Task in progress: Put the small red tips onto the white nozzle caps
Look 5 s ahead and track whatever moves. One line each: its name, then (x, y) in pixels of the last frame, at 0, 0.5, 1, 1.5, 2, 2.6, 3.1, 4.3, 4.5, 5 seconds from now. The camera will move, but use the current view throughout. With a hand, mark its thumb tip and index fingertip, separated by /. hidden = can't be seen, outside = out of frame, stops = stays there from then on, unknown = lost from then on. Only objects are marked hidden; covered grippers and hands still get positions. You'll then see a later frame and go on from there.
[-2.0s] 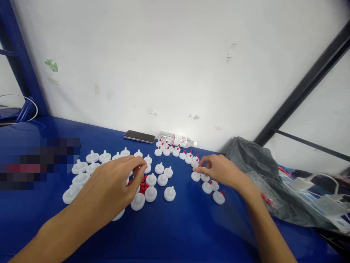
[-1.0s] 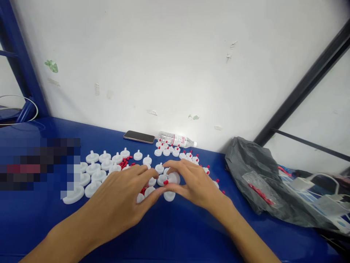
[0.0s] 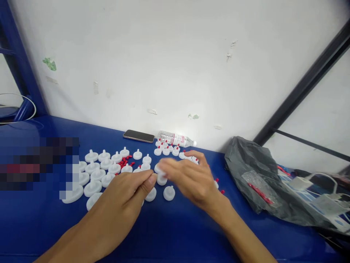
white nozzle cap: (178, 165) (187, 157) (173, 180) stops
white nozzle cap: hidden hidden hidden (194, 186) (183, 183) (165, 177) (203, 145) (175, 171) stops
white nozzle cap: hidden hidden hidden hidden hidden hidden (198, 169) (188, 172) (186, 166) (173, 176)
small red tip: hidden hidden hidden (198, 181) (182, 180) (155, 179) hidden hidden hidden hidden
small red tip: hidden hidden hidden hidden hidden hidden hidden (191, 167) (188, 161) (165, 180)
right hand: (174, 166)/(162, 165) (185, 154)/(185, 155) (181, 162)/(182, 168) (196, 190)/(195, 189) (178, 164)/(177, 162) (154, 193)/(156, 168) (198, 145)/(196, 143) (187, 170)/(187, 171) (185, 162)/(187, 165) (163, 180)/(169, 174)

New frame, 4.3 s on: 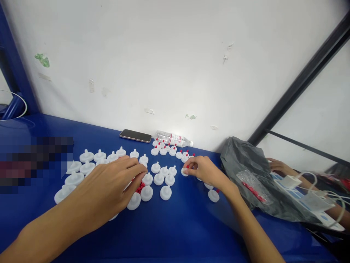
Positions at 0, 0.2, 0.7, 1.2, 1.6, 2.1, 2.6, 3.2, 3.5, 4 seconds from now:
white nozzle cap: (185, 172) (182, 166) (170, 176) (163, 180) (177, 168) (189, 159) (179, 169) stops
small red tip: (188, 167) (185, 161) (162, 180) (152, 179) hidden hidden hidden hidden hidden hidden
left hand: (140, 172)/(143, 179) (143, 169)/(148, 167) (155, 181)/(153, 181) (150, 178)/(147, 190) (148, 177)/(140, 201) (136, 181)/(143, 185) (135, 174)/(143, 178) (130, 201)/(139, 211) (131, 187)/(142, 194) (133, 168)/(137, 173)
right hand: (184, 170)/(184, 171) (182, 163)/(184, 165) (160, 180)/(166, 174) (154, 185)/(157, 177) (169, 169)/(162, 166) (181, 158)/(182, 157) (185, 157)/(183, 160) (193, 153)/(190, 158) (193, 155)/(191, 157) (194, 160)/(192, 162)

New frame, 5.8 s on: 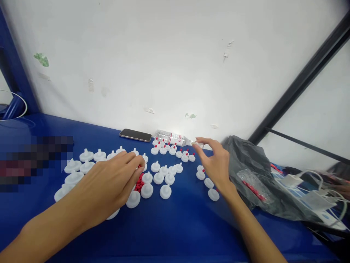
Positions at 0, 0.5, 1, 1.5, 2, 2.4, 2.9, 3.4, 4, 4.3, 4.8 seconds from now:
white nozzle cap: (198, 145) (182, 156) (172, 164) stops
white nozzle cap: (192, 158) hidden hidden hidden (186, 154) (162, 179) (160, 180) (156, 177) (197, 144) (178, 158) (169, 159)
small red tip: (194, 153) hidden hidden hidden (189, 150) (154, 181) (150, 178) hidden hidden hidden hidden
right hand: (194, 144)/(194, 144) (178, 156)/(175, 156) (178, 155)/(174, 158) (187, 158)/(185, 155) (188, 151)/(188, 152) (160, 177)/(152, 170) (152, 187)/(149, 170) (158, 171)/(145, 167) (193, 143)/(191, 142) (174, 155)/(172, 155) (172, 160)/(167, 159)

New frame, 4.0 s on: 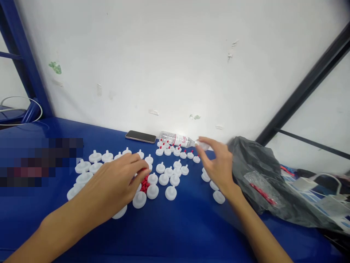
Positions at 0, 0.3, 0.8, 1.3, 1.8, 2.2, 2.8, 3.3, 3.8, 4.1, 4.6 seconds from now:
white nozzle cap: (203, 145) (184, 159) (175, 160) (171, 164) stops
white nozzle cap: (206, 170) (206, 170) (206, 170) (206, 170) (206, 170) (202, 168) (196, 158) (170, 174) (169, 182) (165, 180) (190, 154)
small red tip: hidden hidden hidden hidden hidden hidden (199, 154) (167, 177) (156, 179) hidden hidden
left hand: (144, 165)/(143, 174) (134, 172)/(145, 174) (140, 171)/(145, 176) (145, 170)/(145, 179) (144, 171)/(147, 176) (147, 168)/(150, 139) (147, 168)/(154, 142) (157, 178)/(156, 176) (154, 182)/(154, 188) (148, 182)/(146, 199) (126, 172)/(141, 172)
right hand: (199, 144)/(197, 143) (180, 156)/(177, 156) (178, 161)/(172, 160) (175, 163)/(169, 162) (201, 155)/(202, 157) (202, 162)/(203, 167) (198, 156)/(197, 158) (165, 178)/(166, 162) (155, 194)/(155, 171) (156, 185)/(154, 172) (186, 155)/(186, 150)

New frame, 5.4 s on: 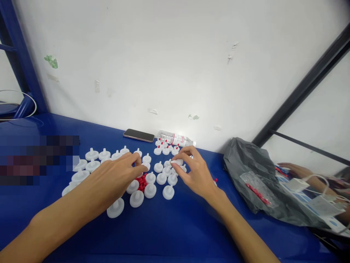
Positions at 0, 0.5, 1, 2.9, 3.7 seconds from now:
white nozzle cap: (204, 177) (204, 177) (204, 177) (215, 149) (175, 153)
left hand: (115, 178)/(138, 175) (116, 174)/(140, 171) (121, 174)/(137, 176) (112, 148)/(104, 174) (128, 171)/(144, 177)
right hand: (174, 161)/(173, 162) (173, 161)/(171, 160) (167, 145)/(168, 151) (205, 148)/(204, 146) (170, 152)/(168, 152)

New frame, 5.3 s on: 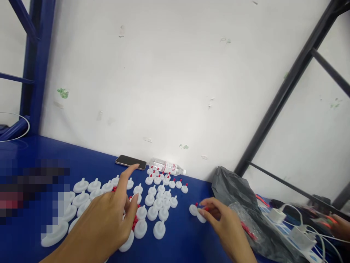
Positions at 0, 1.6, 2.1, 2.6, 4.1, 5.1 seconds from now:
white nozzle cap: (202, 216) (154, 208) (190, 169) (154, 174) hidden hidden
white nozzle cap: (194, 210) (194, 210) (194, 210) hidden (169, 208) (163, 167)
small red tip: (197, 205) (197, 205) (197, 205) hidden (163, 213) hidden
left hand: (134, 193)/(137, 171) (152, 200)/(144, 229) (129, 185)/(114, 208) (129, 204)/(139, 206) (151, 214)/(149, 218) (129, 206)/(138, 213)
right hand: (199, 207)/(197, 206) (156, 210)/(148, 198) (187, 169)/(183, 165) (149, 177)/(149, 176) (166, 214)/(159, 205) (160, 168)/(160, 164)

